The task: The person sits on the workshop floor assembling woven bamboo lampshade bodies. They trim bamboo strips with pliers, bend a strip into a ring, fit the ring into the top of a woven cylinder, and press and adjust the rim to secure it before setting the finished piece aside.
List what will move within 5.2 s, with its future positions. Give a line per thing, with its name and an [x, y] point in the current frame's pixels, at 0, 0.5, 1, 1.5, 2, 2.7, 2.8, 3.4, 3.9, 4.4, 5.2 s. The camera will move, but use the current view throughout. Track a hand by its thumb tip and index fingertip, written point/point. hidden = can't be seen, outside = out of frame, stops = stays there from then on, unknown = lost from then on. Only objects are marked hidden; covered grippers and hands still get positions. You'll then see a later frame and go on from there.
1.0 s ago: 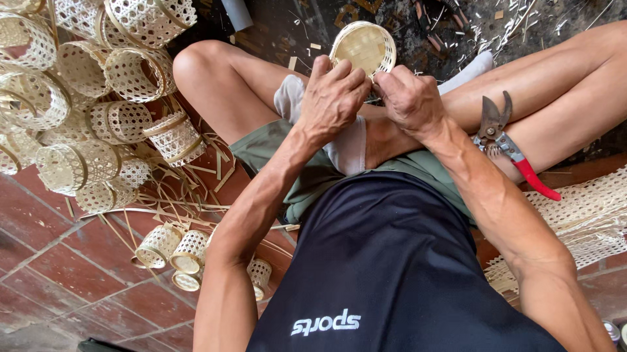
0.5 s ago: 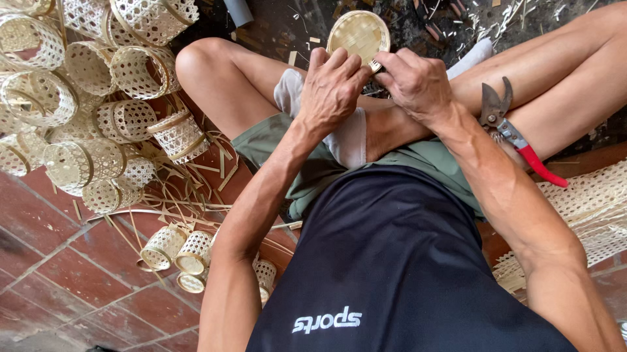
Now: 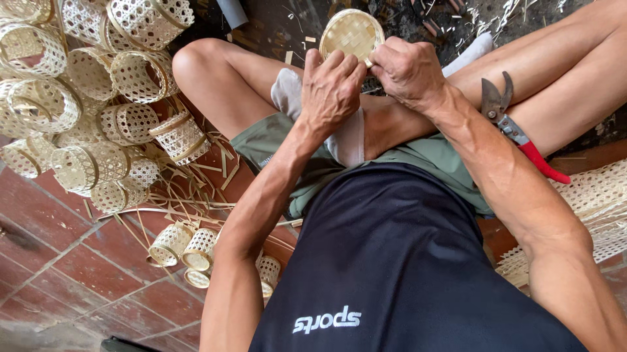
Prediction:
woven bamboo cylinder with rim: [352, 39] [352, 42] [359, 42] [357, 37] [354, 35] [410, 56] [414, 58] [421, 83] [402, 67] [347, 43] [347, 43]
left hand: [361, 76]/[359, 73] [337, 82]/[332, 57] [357, 87]/[355, 83] [331, 55]/[317, 32] [331, 45]/[326, 33] [332, 69]/[350, 44] [334, 72]/[351, 48] [342, 96]/[361, 66] [343, 99]/[352, 66] [304, 70]/[298, 58] [295, 71]/[291, 61]
right hand: [371, 70]/[373, 60] [399, 53]/[396, 44] [372, 77]/[374, 69] [401, 30]/[400, 18] [380, 29]/[381, 26] [420, 90]/[433, 69] [413, 96]/[426, 73] [418, 124]/[428, 106] [452, 73]/[460, 49] [423, 13]/[423, 4] outside

